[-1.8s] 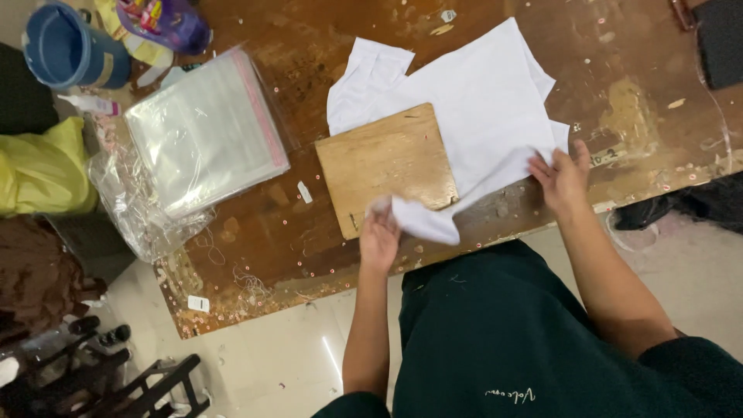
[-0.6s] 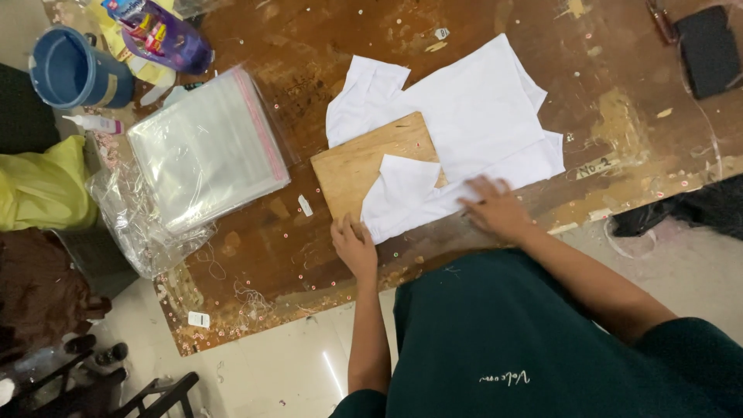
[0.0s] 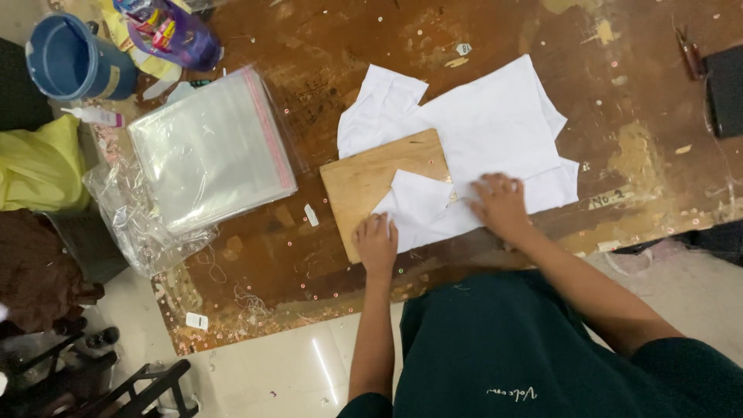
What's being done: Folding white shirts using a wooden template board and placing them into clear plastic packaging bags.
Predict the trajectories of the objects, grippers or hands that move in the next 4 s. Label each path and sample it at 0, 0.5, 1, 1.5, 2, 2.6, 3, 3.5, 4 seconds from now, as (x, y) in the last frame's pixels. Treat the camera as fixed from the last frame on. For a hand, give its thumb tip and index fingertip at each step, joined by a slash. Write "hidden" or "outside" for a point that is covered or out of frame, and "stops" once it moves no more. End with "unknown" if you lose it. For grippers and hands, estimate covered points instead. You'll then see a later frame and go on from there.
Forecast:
white short-sleeved shirt: (464, 156) (460, 151) (454, 174) (456, 185) (453, 186) (456, 176) (454, 174) (423, 190) (382, 203)
left hand: (391, 221)/(387, 215) (368, 110)/(340, 101) (370, 197)/(374, 196) (390, 185)/(378, 172) (391, 200)/(390, 189) (432, 210)/(428, 189) (555, 208)/(550, 181) (487, 223)/(491, 209) (375, 257)/(378, 257)
right hand: (470, 202)/(471, 184) (496, 84)/(491, 66) (532, 143)/(532, 133) (466, 174)/(464, 156) (430, 189)/(427, 167) (509, 132)/(517, 108) (536, 106)/(536, 88) (451, 113)/(444, 113) (357, 159)/(343, 150)

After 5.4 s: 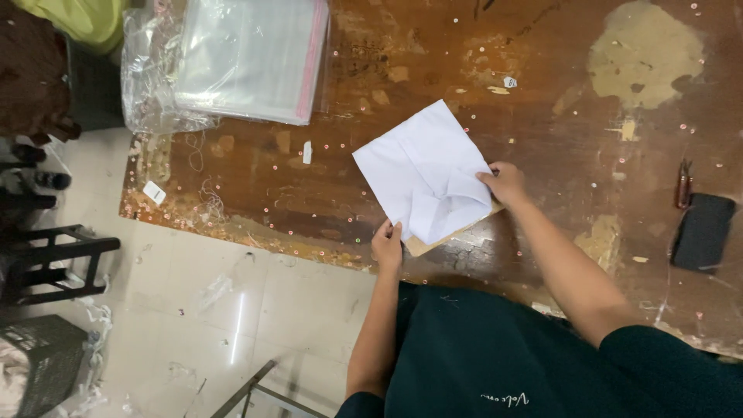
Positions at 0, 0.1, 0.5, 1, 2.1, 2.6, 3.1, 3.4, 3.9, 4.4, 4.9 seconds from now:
white short-sleeved shirt: (423, 172) (422, 171) (426, 170) (436, 170) (425, 173) (437, 189) (437, 186) (428, 170) (437, 169) (488, 213) (518, 236)
wooden template board: (439, 192) (438, 191) (435, 188) (487, 241) (584, 147) stops
clear plastic packaging bag: hidden hidden hidden hidden hidden hidden hidden (244, 32) (249, 29) (375, 179) (381, 178)
left hand: (400, 223)/(392, 218) (400, 223)/(390, 219) (381, 202)/(378, 191) (407, 174)/(403, 153) (417, 223)/(394, 224) (415, 216)/(404, 195) (389, 166)/(391, 161) (301, 91)/(295, 86) (315, 98)/(314, 101) (404, 235)/(396, 227) (440, 204)/(440, 179)
right hand: (478, 175)/(486, 169) (480, 174)/(490, 166) (482, 230)/(477, 232) (510, 280)/(506, 279) (465, 167)/(481, 159) (458, 193)/(480, 175) (434, 187)/(445, 190) (426, 174)/(436, 179) (436, 174)/(444, 179) (486, 217)/(492, 222) (514, 242)/(522, 239)

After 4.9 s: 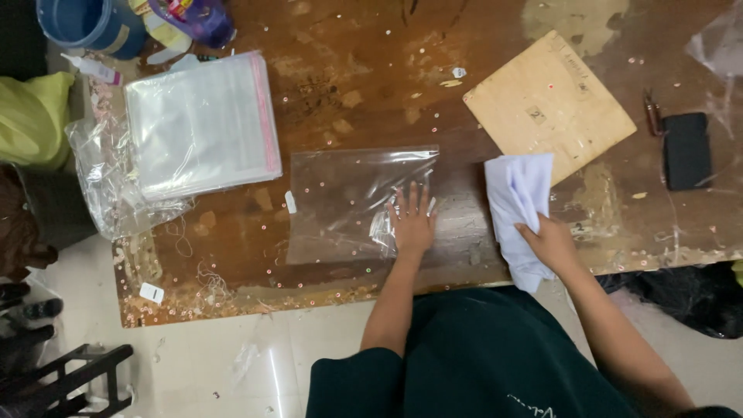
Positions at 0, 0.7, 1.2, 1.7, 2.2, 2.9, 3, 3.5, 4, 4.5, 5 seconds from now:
white short-sleeved shirt: (520, 217) (458, 210) (426, 203) (410, 200) (402, 191) (414, 166) (417, 158) (403, 158) (397, 155) stops
clear plastic packaging bag: (369, 206) (414, 176) (416, 185) (414, 198) (410, 197) (414, 167) (421, 158) (407, 165) (409, 164) (403, 170) (398, 169)
left hand: (434, 211)/(426, 187) (487, 237)/(502, 219) (497, 259)/(504, 244) (487, 267)/(487, 234) (430, 265)/(418, 241) (437, 197)/(430, 179) (459, 206)/(454, 187) (400, 250)/(375, 226) (400, 252)/(396, 245) (392, 261)/(393, 249) (376, 250)/(382, 249)
right hand: (518, 224)/(524, 218) (482, 240)/(484, 235) (443, 222)/(443, 209) (435, 218)/(432, 193) (415, 250)/(408, 223) (438, 228)/(431, 215) (455, 214)/(431, 215) (466, 216)/(471, 192) (451, 245)/(452, 230) (403, 267)/(402, 262) (557, 209)/(557, 207)

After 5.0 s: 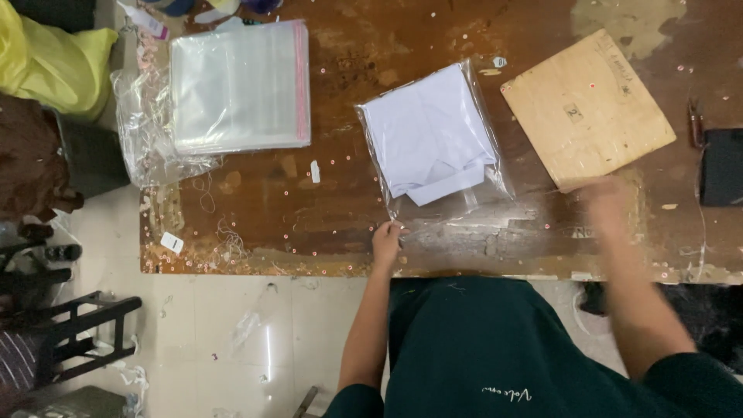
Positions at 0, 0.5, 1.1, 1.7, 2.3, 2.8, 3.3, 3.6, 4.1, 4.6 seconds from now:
white short-sleeved shirt: (428, 134) (428, 134) (435, 163) (438, 161) (417, 172) (429, 65) outside outside stops
clear plastic packaging bag: (433, 143) (433, 146) (433, 162) (436, 162) (422, 179) (434, 73) (634, 6) outside stops
left hand: (398, 224)/(404, 225) (392, 226)/(393, 213) (396, 223)/(392, 224) (409, 205)/(407, 206) (446, 185)/(446, 173) (381, 158)/(386, 155) (419, 149)/(422, 145) (454, 201)/(450, 192) (485, 280)/(493, 261) (480, 415)/(494, 410)
right hand: (587, 205)/(587, 203) (598, 194)/(598, 181) (509, 191)/(512, 195) (469, 228)/(471, 199) (436, 267)/(435, 266) (399, 129)/(407, 120) (451, 122)/(450, 110) (472, 238)/(464, 216) (492, 294)/(497, 273) outside/(491, 417)

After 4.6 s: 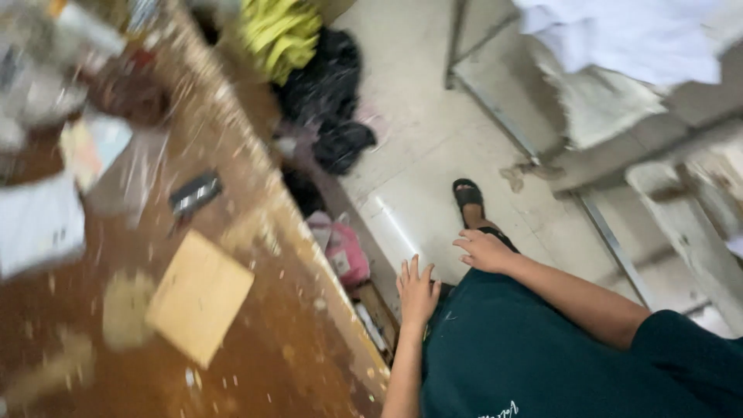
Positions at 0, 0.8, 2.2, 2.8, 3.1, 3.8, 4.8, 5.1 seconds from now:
white short-sleeved shirt: (627, 33) (627, 33) (369, 224) (247, 225) (233, 311) (278, 361) stops
left hand: (438, 280)/(431, 265) outside/(497, 3) (320, 306)/(316, 308) (291, 299)/(305, 305) (305, 385)/(310, 374) outside (311, 388)/(303, 401) (313, 390)/(303, 404)
right hand: (460, 256)/(454, 242) (610, 83)/(620, 62) (387, 157)/(388, 161) (157, 242)/(152, 245) outside (286, 336)/(269, 325) (214, 279)/(223, 261) (217, 283)/(214, 270)

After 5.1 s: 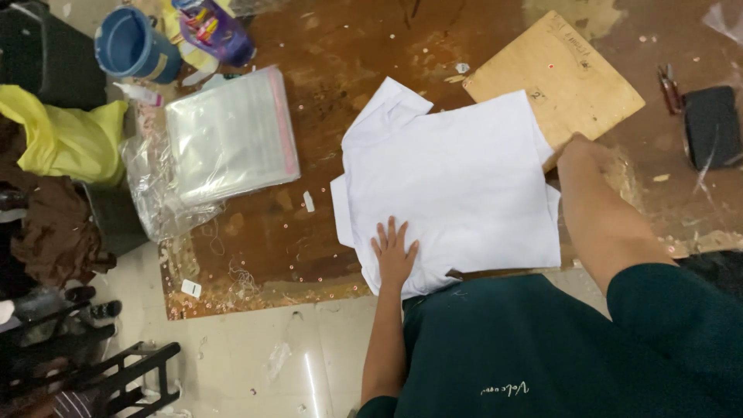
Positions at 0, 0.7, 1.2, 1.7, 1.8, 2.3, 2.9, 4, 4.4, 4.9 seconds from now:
wooden template board: (555, 88) (488, 79) (386, 202) (387, 203) (387, 203) (383, 197) stops
white short-sleeved shirt: (447, 188) (447, 188) (447, 188) (447, 188) (447, 188) (450, 188) (467, 172) (453, 168) (453, 172) (447, 184)
left hand: (417, 243)/(405, 223) (381, 237)/(378, 221) (337, 241)/(325, 231) (337, 244)/(325, 233) (337, 244)/(323, 233) (394, 288)/(381, 284) (376, 225)/(356, 215) (399, 216)/(399, 203) (375, 110)/(356, 97) (363, 169)/(362, 166)
right hand: (569, 150)/(587, 147) (528, 123)/(532, 116) (422, 204)/(432, 195) (443, 247)/(447, 229) (448, 247)/(452, 228) (534, 254)/(550, 269) (549, 230)/(565, 231) (540, 168)/(553, 157) (486, 107)/(487, 89) (510, 148)/(508, 142)

